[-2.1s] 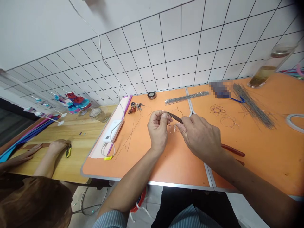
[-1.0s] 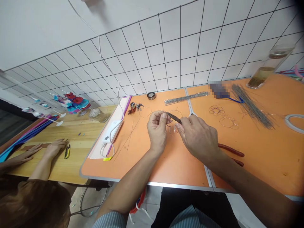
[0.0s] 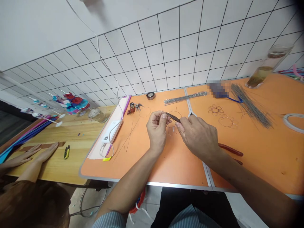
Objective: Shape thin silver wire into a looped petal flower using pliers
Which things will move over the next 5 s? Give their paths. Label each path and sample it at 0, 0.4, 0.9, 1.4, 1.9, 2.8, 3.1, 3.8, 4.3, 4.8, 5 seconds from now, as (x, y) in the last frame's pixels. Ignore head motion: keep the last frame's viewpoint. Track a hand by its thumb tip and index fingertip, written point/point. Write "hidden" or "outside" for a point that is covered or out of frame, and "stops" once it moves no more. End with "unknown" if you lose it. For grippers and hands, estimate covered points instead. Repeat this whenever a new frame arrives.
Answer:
yellow-handled needle-nose pliers: (179, 120) (179, 121) (179, 120) (179, 120) (179, 120) (180, 119) (189, 121) (187, 117) (187, 119) stops
looped silver wire flower: (170, 126) (170, 126) (170, 126) (170, 126) (171, 127) (171, 126) (171, 127) (177, 132) (179, 134) stops
left hand: (167, 113)/(166, 116) (167, 112)/(166, 116) (166, 112)/(165, 115) (167, 112)/(166, 115) (168, 112)/(167, 116) (167, 111)/(166, 114) (167, 111)/(165, 115) (178, 116)/(175, 121) (180, 117)/(177, 123) (180, 119)/(178, 121) (180, 120)/(178, 124)
right hand: (178, 123)/(185, 127) (178, 123)/(185, 127) (178, 123)/(185, 126) (179, 122)/(186, 126) (180, 122)/(186, 127) (180, 122)/(186, 125) (185, 121)/(190, 127) (179, 126)/(181, 123) (180, 128)/(183, 127) (182, 128)/(185, 127) (182, 129)/(185, 128)

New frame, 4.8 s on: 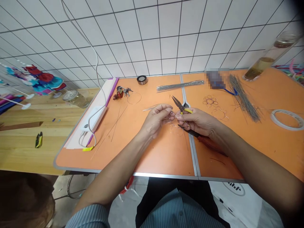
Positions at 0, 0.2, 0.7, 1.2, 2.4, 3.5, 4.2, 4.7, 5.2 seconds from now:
looped silver wire flower: (172, 123) (173, 124) (177, 130) (177, 130) (176, 130) (174, 131) (166, 122) (168, 120) (168, 121)
left hand: (173, 108)/(171, 111) (174, 109)/(171, 114) (175, 116)/(173, 116) (174, 117)/(173, 117) (175, 115)/(173, 115) (175, 114)/(172, 117) (166, 106)/(165, 111) stops
right hand: (175, 119)/(178, 118) (175, 119)/(178, 119) (179, 120)/(183, 120) (179, 120)/(184, 121) (179, 122)/(180, 120) (177, 120)/(178, 121) (182, 110)/(188, 118) (182, 114)/(191, 124) (182, 114)/(189, 123)

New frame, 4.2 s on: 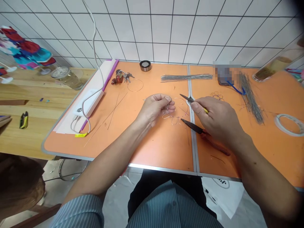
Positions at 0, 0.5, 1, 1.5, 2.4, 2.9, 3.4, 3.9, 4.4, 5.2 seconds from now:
yellow-handled needle-nose pliers: (192, 101) (190, 107) (189, 107) (191, 106) (196, 103) (191, 109) (189, 105) (189, 104) (192, 101) (201, 97)
looped silver wire flower: (170, 115) (174, 113) (173, 113) (173, 114) (173, 115) (176, 120) (177, 118) (178, 118) (179, 118) (174, 124)
left hand: (173, 98)/(172, 102) (176, 97)/(172, 101) (174, 98)/(171, 101) (174, 98)/(171, 100) (176, 99)/(172, 100) (179, 103)/(175, 104) (180, 101)/(176, 104) (182, 100)/(177, 105) (182, 100)/(177, 102) (179, 112)/(177, 108)
right hand: (192, 103)/(195, 113) (190, 108)/(197, 120) (189, 108)/(195, 119) (190, 106)/(195, 116) (187, 109)/(189, 114) (186, 113)/(187, 118) (181, 116)/(184, 114) (178, 115)/(183, 112) (179, 113)/(185, 107) (186, 104)/(193, 101)

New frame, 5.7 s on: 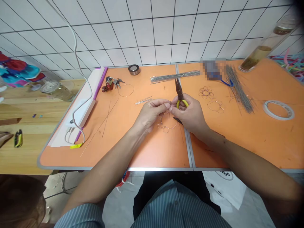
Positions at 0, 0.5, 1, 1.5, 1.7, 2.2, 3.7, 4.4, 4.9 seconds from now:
yellow-handled needle-nose pliers: (181, 98) (180, 102) (177, 102) (176, 103) (177, 103) (176, 104) (176, 106) (177, 104) (178, 104)
left hand: (173, 104)/(171, 105) (166, 100)/(164, 101) (166, 98)/(165, 101) (169, 98)/(164, 104) (169, 98)/(163, 104) (166, 99)/(163, 104) (163, 100)/(161, 104) (166, 97)/(159, 104) (165, 98)/(159, 102)
right hand: (167, 108)/(174, 105) (173, 105)/(175, 108) (172, 104)/(173, 110) (172, 106)/(174, 111) (172, 106)/(174, 111) (171, 106)/(176, 112) (171, 107)/(178, 114) (173, 104)/(177, 112) (173, 106)/(178, 112)

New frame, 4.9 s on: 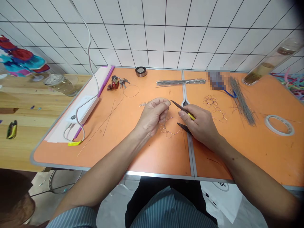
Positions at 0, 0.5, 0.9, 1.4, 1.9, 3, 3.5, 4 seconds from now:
left hand: (173, 103)/(167, 107) (169, 101)/(166, 105) (169, 103)/(167, 106) (167, 105)/(168, 108) (166, 106)/(167, 108) (169, 101)/(168, 105) (174, 103)/(170, 107) (175, 104)/(170, 109)

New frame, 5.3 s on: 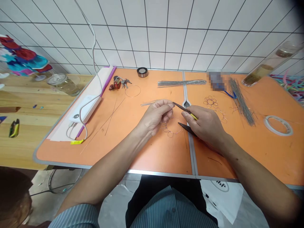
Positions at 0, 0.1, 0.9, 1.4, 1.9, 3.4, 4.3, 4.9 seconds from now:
yellow-handled needle-nose pliers: (187, 111) (186, 111) (182, 110) (201, 109) (204, 110) stops
left hand: (176, 105)/(172, 108) (176, 105)/(172, 108) (174, 104)/(169, 108) (172, 103)/(170, 105) (171, 103)/(169, 104) (167, 121)/(169, 118) (173, 114)/(172, 113) (176, 112)/(174, 111)
right hand: (184, 113)/(184, 116) (183, 113)/(184, 117) (182, 111)/(182, 116) (198, 109)/(203, 112) (196, 108)/(196, 108) (177, 122)/(177, 124) (180, 116)/(181, 117) (180, 115)/(182, 117)

